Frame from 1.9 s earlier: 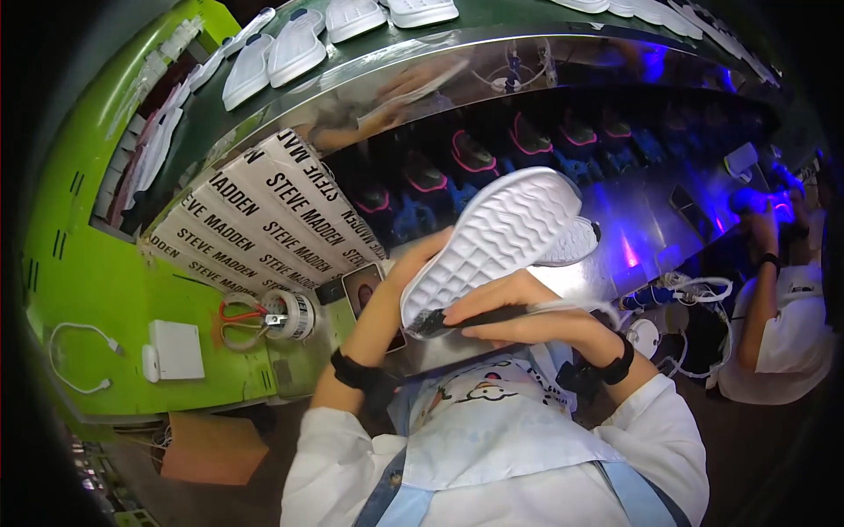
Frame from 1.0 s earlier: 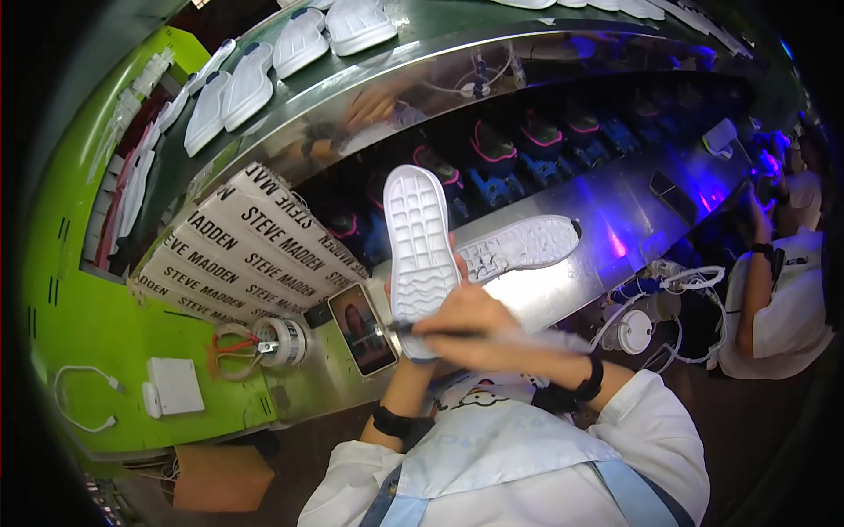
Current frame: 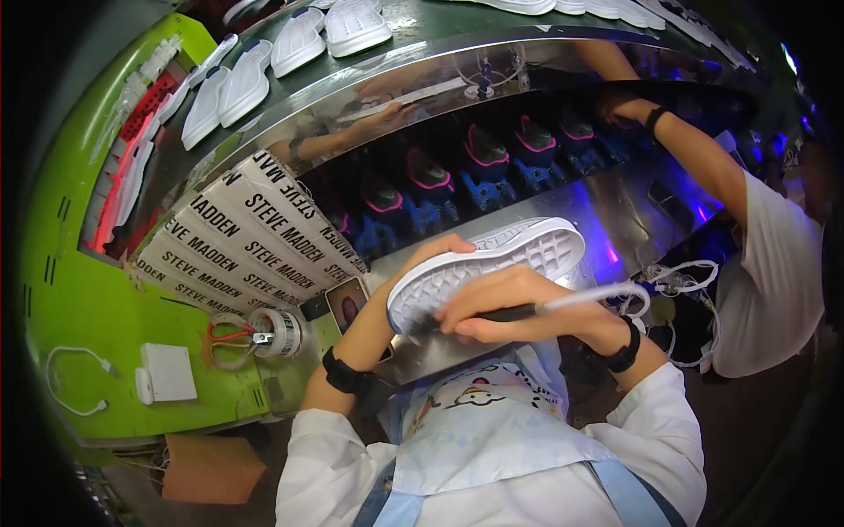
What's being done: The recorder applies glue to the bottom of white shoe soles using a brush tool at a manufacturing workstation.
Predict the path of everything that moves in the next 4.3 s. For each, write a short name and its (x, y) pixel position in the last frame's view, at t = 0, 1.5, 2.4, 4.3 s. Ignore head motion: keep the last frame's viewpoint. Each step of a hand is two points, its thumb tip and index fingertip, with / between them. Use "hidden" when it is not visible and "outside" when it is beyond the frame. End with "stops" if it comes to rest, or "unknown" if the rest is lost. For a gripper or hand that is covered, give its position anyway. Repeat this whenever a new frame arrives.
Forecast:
black glue brush with hose: (488, 316) (499, 306) (472, 333) (492, 311)
white shoe sole: (481, 273) (139, 165) stops
white shoe sole: (204, 108) (300, 282) (477, 267) (491, 263)
left hand: (459, 246)/(485, 264) (276, 315)/(311, 270) (444, 258)/(471, 263) (469, 253)/(489, 254)
right hand: (473, 335)/(460, 332) (494, 325)/(473, 306) (469, 352)/(445, 346) (482, 328)/(474, 327)

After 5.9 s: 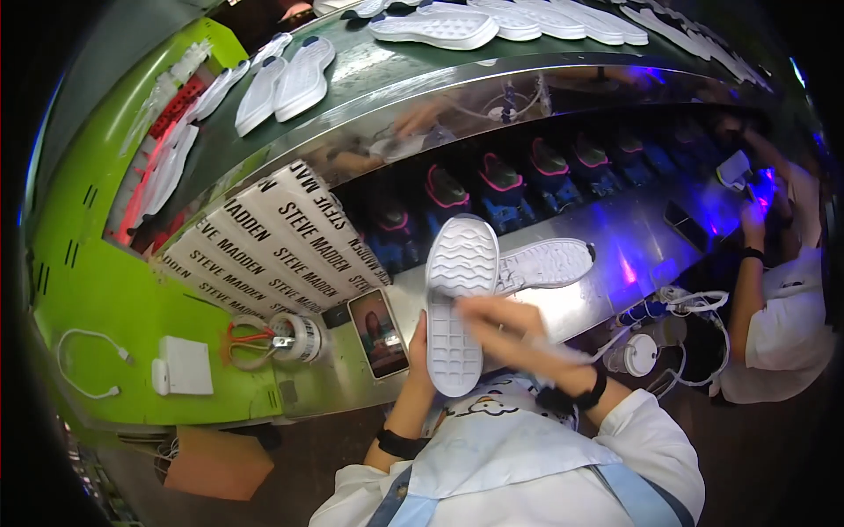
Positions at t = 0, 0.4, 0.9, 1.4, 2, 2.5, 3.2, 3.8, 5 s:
black glue brush with hose: (494, 325) (481, 354) (512, 360) (495, 313) (508, 324) (507, 333) (595, 276) (579, 263) (504, 357)
white shoe sole: (459, 303) (449, 267) (468, 326) (468, 277) (469, 247) (517, 283) (276, 152) (176, 166) (176, 166)
white shoe sole: (260, 95) (260, 95) (260, 95) (260, 95) (260, 95) (260, 95) (260, 95) (221, 172) (480, 328)
left hand: (407, 317)/(447, 298) (407, 282)/(456, 278) (496, 308)/(499, 323) (434, 288)/(483, 266) (423, 254)/(481, 240) (484, 286)/(497, 266) (291, 171)/(322, 147) (204, 215)/(197, 195) (496, 299)/(504, 315)
right hand: (474, 338)/(464, 323) (474, 365)/(456, 355) (511, 368)/(493, 367) (478, 310)/(470, 292) (489, 339)/(477, 344) (496, 348)/(486, 344) (607, 269)/(577, 272) (580, 280)/(576, 257) (502, 370)/(484, 368)

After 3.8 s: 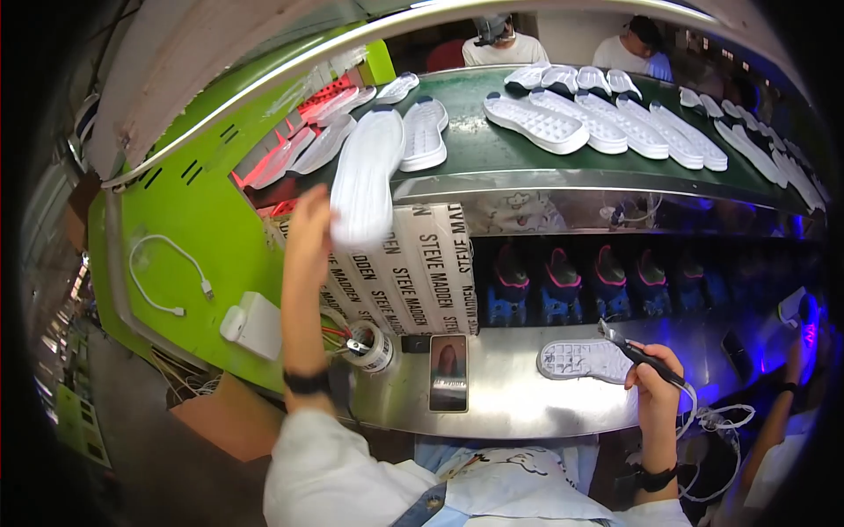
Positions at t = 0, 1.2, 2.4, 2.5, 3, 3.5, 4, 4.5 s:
black glue brush with hose: (642, 357) (554, 422) (561, 403) (553, 395) (571, 404) (632, 371) (630, 367) (621, 363)
white shoe sole: (365, 178) (539, 393) (550, 326) (564, 325) (582, 365) (563, 331) (314, 147) (314, 147)
white shoe sole: (423, 133) (423, 133) (423, 133) (423, 133) (423, 133) (423, 133) (368, 128) (361, 143)
left hand: (334, 208)/(328, 187) (560, 372)/(561, 389) (520, 317)/(567, 322) (531, 319)/(570, 331) (570, 351)/(578, 356) (545, 306)/(574, 321) (352, 146)/(325, 142) (350, 152)/(356, 147)
right hand: (638, 371)/(641, 352) (549, 432)/(535, 427) (541, 398)/(530, 409) (548, 387)/(537, 394) (558, 412)/(551, 409) (621, 370)/(614, 365) (621, 379)/(626, 360) (616, 369)/(614, 346)

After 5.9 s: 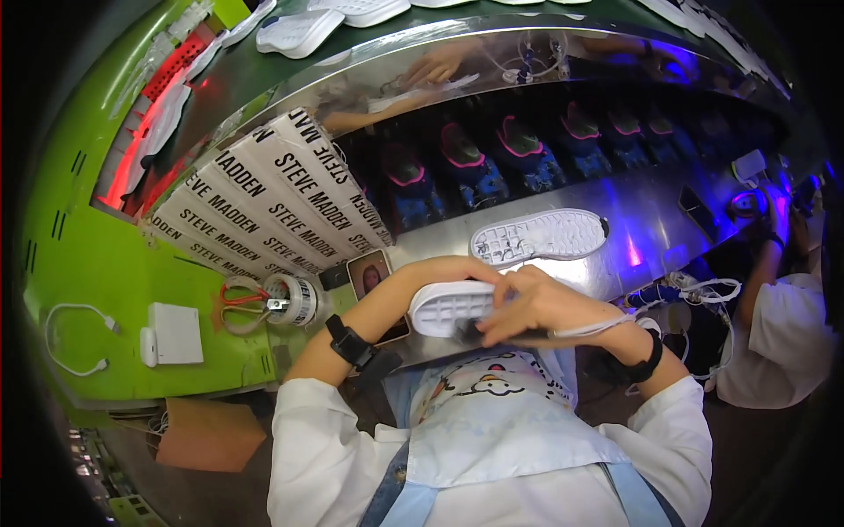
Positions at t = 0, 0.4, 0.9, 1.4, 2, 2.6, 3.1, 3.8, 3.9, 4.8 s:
black glue brush with hose: (521, 340) (535, 252) (493, 284) (504, 314) (605, 275) (560, 267) (506, 253) (497, 312) (491, 304) (488, 303)
white shoe sole: (472, 307) (472, 258) (454, 224) (511, 229) (494, 262) (159, 130) stops
white shoe sole: (298, 32) (298, 32) (298, 32) (298, 32) (298, 32) (241, 67) (443, 278) (492, 245) (499, 245) (454, 234)
left hand: (498, 275)/(506, 291) (431, 252)/(487, 238) (421, 227)/(481, 212) (465, 214)/(515, 229) (491, 236)/(514, 248) (242, 69)/(225, 73) (394, 280)/(441, 255) (444, 215)/(490, 230) (460, 214)/(495, 229) (416, 244)/(470, 210)
right hand: (516, 334)/(499, 334) (501, 283)/(493, 263) (472, 322)/(460, 314) (499, 322)/(486, 322) (589, 286)/(577, 282) (554, 282)/(553, 254) (492, 279)/(483, 259) (489, 335)/(466, 323) (490, 329)/(468, 318) (472, 319)/(460, 303)

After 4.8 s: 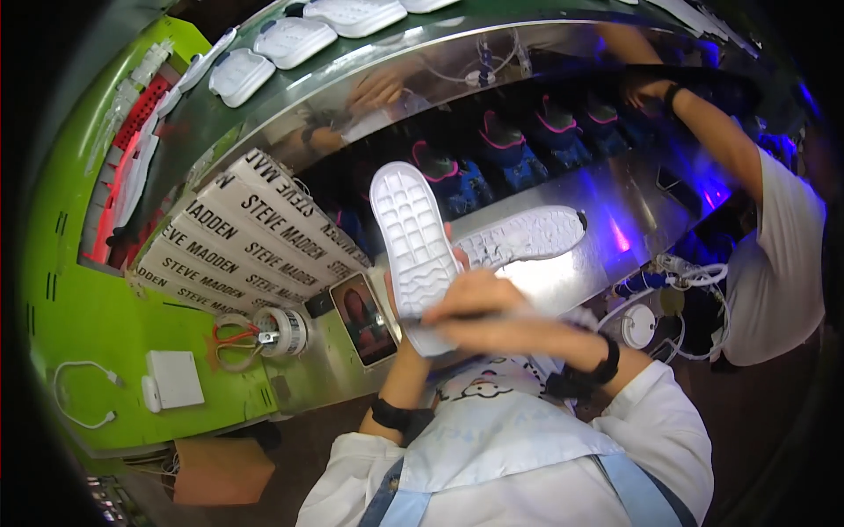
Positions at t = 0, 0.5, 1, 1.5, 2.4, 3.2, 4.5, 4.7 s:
black glue brush with hose: (462, 318) (469, 294) (490, 315) (556, 259) (542, 276) (474, 342) (455, 326) (460, 309)
white shoe sole: (417, 254) (436, 225) (490, 259) (442, 242) (128, 184) stops
white shoe sole: (240, 76) (240, 76) (240, 76) (240, 76) (272, 242) (462, 245) (411, 242) (426, 240)
left hand: (386, 266)/(436, 224) (396, 233)/(458, 221) (475, 276)/(488, 245) (412, 223)/(465, 226) (251, 290)/(274, 249) (413, 250)/(458, 247) (388, 245)/(442, 227) (399, 239)/(456, 226)
right hand: (448, 335)/(432, 322) (455, 310)/(448, 320) (483, 325)/(472, 324) (550, 256)/(533, 253) (514, 303)/(504, 274) (470, 349)/(449, 343) (438, 340)/(424, 329) (447, 329)/(440, 333)

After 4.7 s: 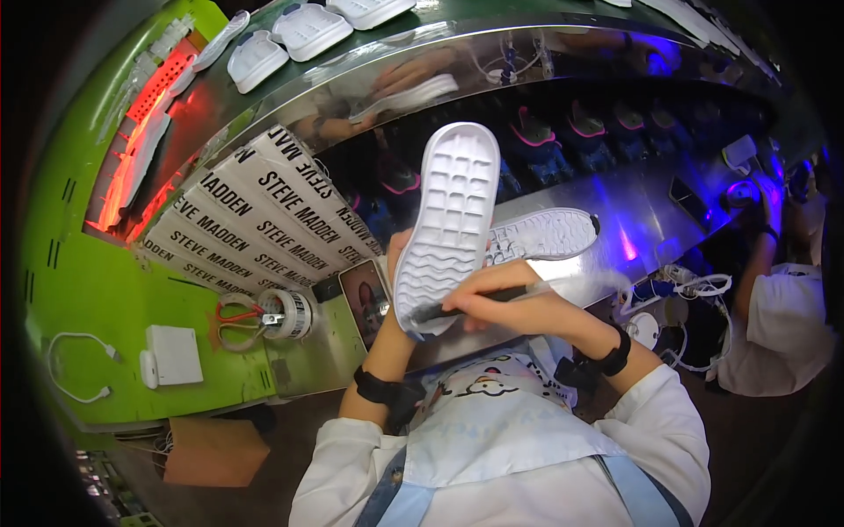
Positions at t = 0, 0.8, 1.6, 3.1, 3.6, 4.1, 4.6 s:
black glue brush with hose: (475, 300) (553, 302) (599, 242) (483, 331) (494, 337) (554, 313) (490, 296)
white shoe sole: (446, 228) (494, 263) (140, 165) stops
white shoe sole: (256, 61) (256, 61) (237, 74) (468, 250) (483, 255) (475, 294) (446, 257)
left hand: (417, 226)/(475, 217) (477, 239)/(491, 260) (220, 95)/(216, 95) (425, 258)/(459, 241) (439, 244)/(477, 245) (461, 266)/(490, 280) (414, 261)/(455, 234)
right hand: (461, 319)/(453, 323) (544, 315)/(531, 310) (588, 261)/(587, 231) (479, 339)/(464, 326) (490, 356)/(468, 350) (548, 332)/(530, 323) (461, 331)/(449, 321)

